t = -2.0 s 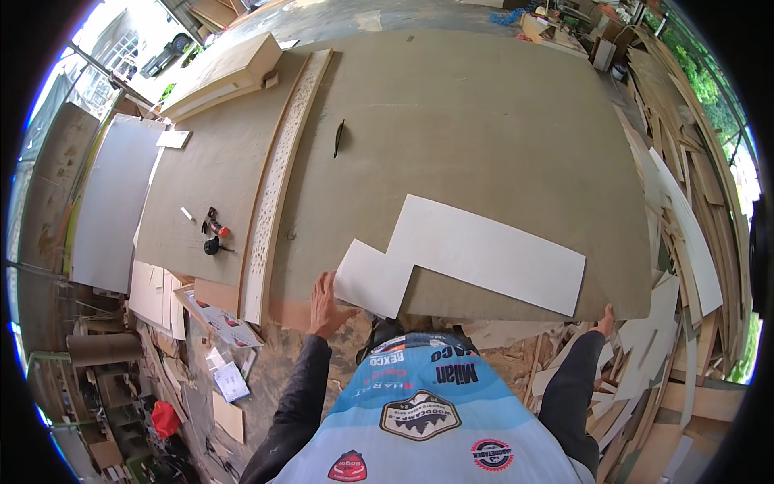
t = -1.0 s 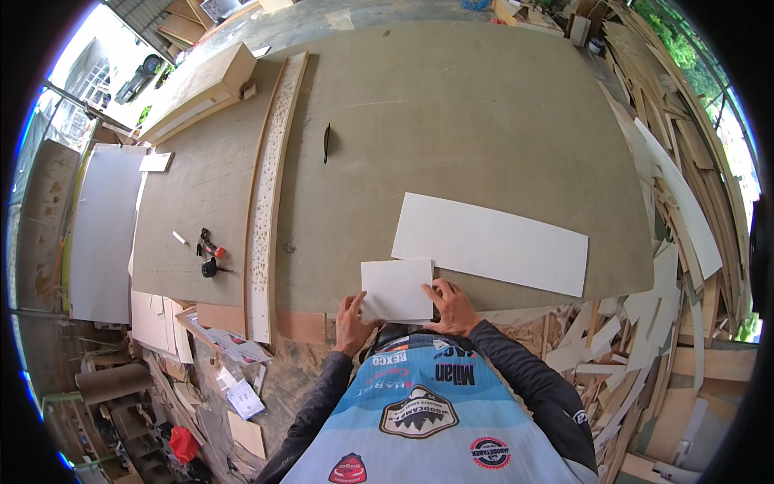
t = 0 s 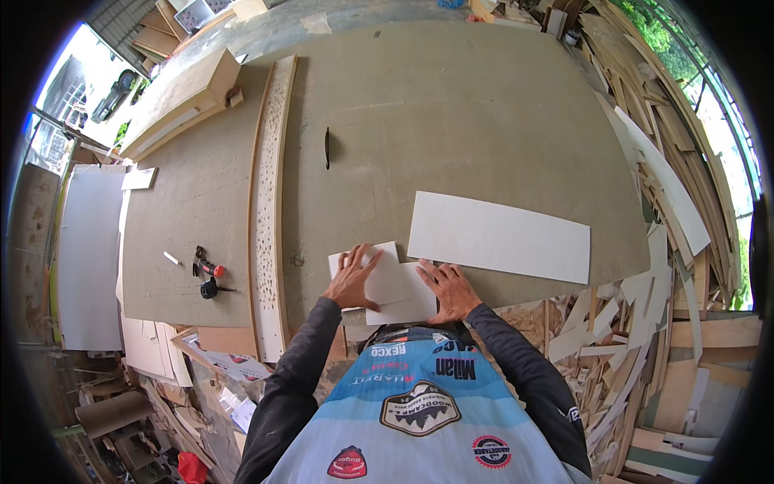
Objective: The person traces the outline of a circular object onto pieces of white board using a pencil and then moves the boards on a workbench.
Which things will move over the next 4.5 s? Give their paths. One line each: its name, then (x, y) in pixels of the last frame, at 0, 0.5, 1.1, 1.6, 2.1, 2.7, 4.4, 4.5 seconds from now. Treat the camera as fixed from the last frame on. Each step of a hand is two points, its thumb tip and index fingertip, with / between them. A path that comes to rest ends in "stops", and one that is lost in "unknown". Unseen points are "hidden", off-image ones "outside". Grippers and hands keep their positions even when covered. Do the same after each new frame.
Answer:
small white square board: (365, 276) (353, 295) (381, 292) (388, 288) (383, 287) (387, 294) stops
small white square board: (404, 296) (447, 277) (465, 283) stops
long white rectangular board: (502, 236) (520, 224) stops
left hand: (374, 312)/(380, 251) (363, 330)/(374, 273) (406, 325)/(418, 268) (416, 316)/(421, 257) (382, 312)/(402, 253) (387, 318)/(372, 282) (442, 362)/(429, 355) (440, 355)/(429, 347)
right hand: (429, 323)/(420, 268) (478, 309)/(469, 251) (494, 311)/(483, 258) (481, 305)/(472, 256) (513, 345)/(525, 332) (496, 412)/(500, 409) (654, 287)/(653, 291) (658, 289)/(657, 293)

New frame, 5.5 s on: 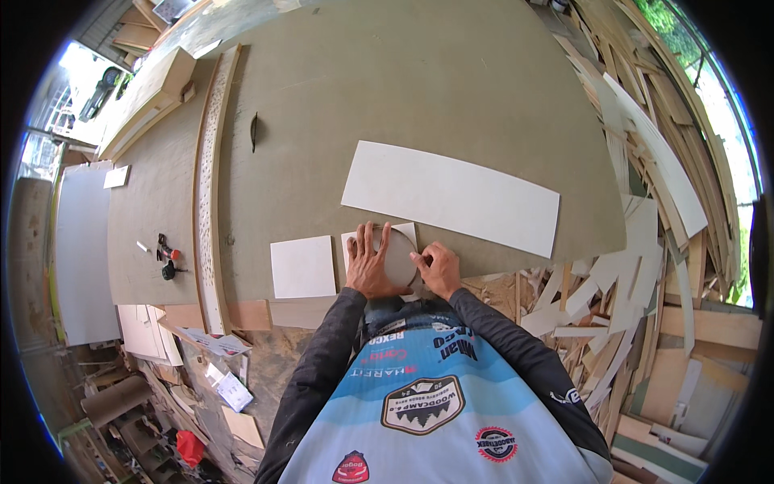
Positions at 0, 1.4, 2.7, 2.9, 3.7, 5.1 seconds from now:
left hand: (406, 291)/(385, 223) (420, 287)/(388, 222) (376, 291)/(362, 272) (378, 292)/(363, 270) (377, 293)/(361, 265) (407, 296)/(385, 222)
right hand: (413, 255)/(425, 262) (417, 256)/(425, 258) (390, 231)/(386, 220) (389, 230)/(387, 222) (387, 230)/(387, 226) (421, 287)/(419, 259)

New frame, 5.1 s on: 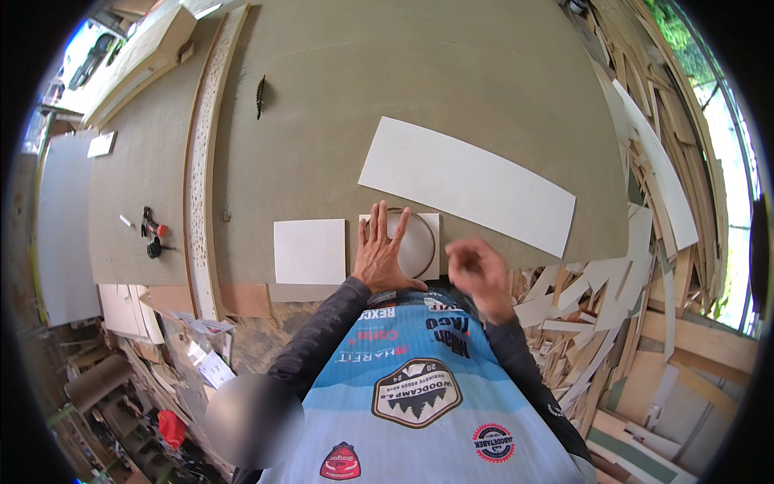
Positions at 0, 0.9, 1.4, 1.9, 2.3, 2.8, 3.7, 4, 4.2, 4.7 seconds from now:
left hand: (420, 285)/(405, 207) (408, 279)/(407, 205) (414, 275)/(388, 206) (417, 276)/(393, 208) (415, 281)/(410, 208) (416, 270)/(411, 208) (401, 222)/(404, 213) (403, 223)/(405, 213) (403, 224)/(405, 213) (398, 224)/(398, 208)
right hand: (452, 284)/(452, 254) outside (463, 264)/(461, 255) (431, 268)/(436, 253) (433, 271)/(437, 255) (430, 263)/(435, 251) (430, 254)/(434, 251) stops

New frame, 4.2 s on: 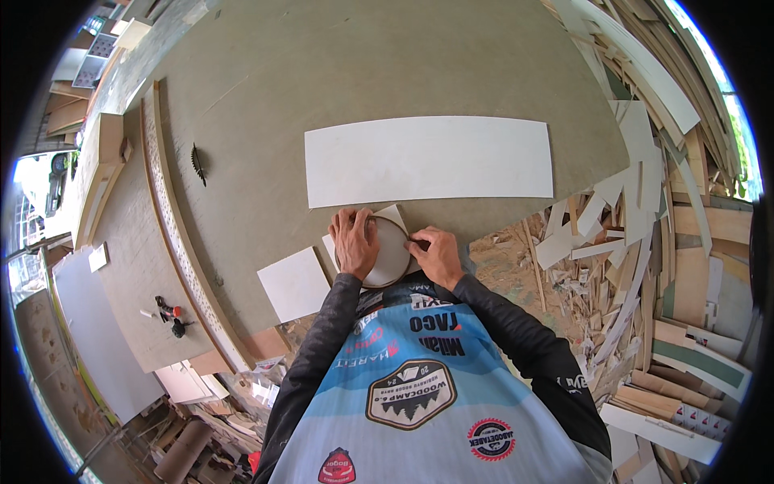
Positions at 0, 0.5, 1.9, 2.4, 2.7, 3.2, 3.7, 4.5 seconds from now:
left hand: (372, 225)/(369, 214) (367, 227)/(361, 211) (360, 228)/(355, 209) (362, 230)/(356, 210) (362, 228)/(356, 211) (375, 232)/(357, 210) (411, 275)/(375, 208) (412, 272)/(376, 213)

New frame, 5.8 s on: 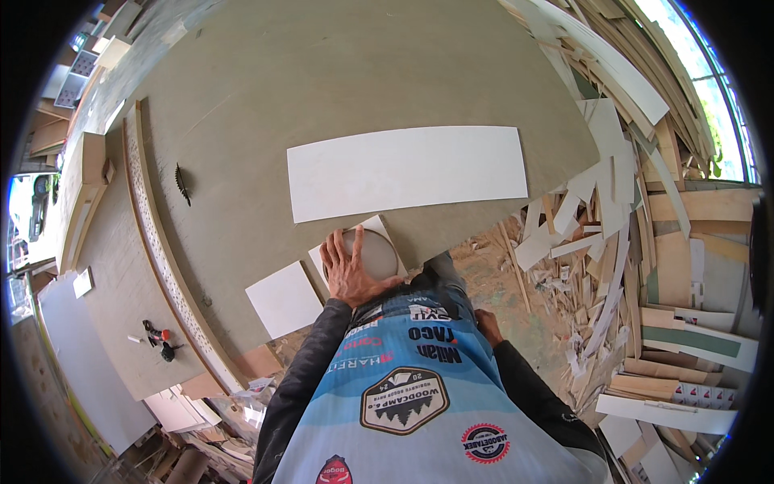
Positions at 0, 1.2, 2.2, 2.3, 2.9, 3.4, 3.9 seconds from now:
left hand: (397, 281)/(358, 226) (397, 281)/(356, 227) (395, 284)/(356, 230) (395, 283)/(356, 229) (380, 269)/(350, 228) (339, 241)/(338, 223) (341, 240)/(343, 233)
right hand: (466, 318)/(464, 313) (478, 307)/(478, 300) (438, 243)/(438, 241) (402, 256)/(407, 252) (388, 254)/(396, 255) stops

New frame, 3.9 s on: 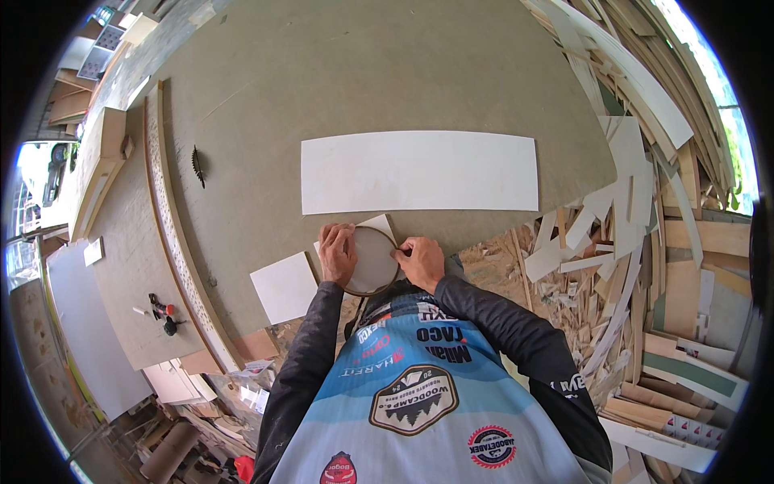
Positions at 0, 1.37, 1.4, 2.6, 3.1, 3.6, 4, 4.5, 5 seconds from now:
short pencil: (403, 252) (405, 250) (405, 250) (408, 238) (402, 234) (381, 218) (361, 212) (349, 212) (357, 214)
right hand: (393, 252)/(403, 254) (392, 253)/(403, 252) (392, 253)/(403, 252) (410, 244)/(418, 248) (407, 243)/(409, 239) (385, 229)/(389, 225) (365, 219)/(374, 217) (356, 217)/(366, 213) (363, 218)/(369, 214)

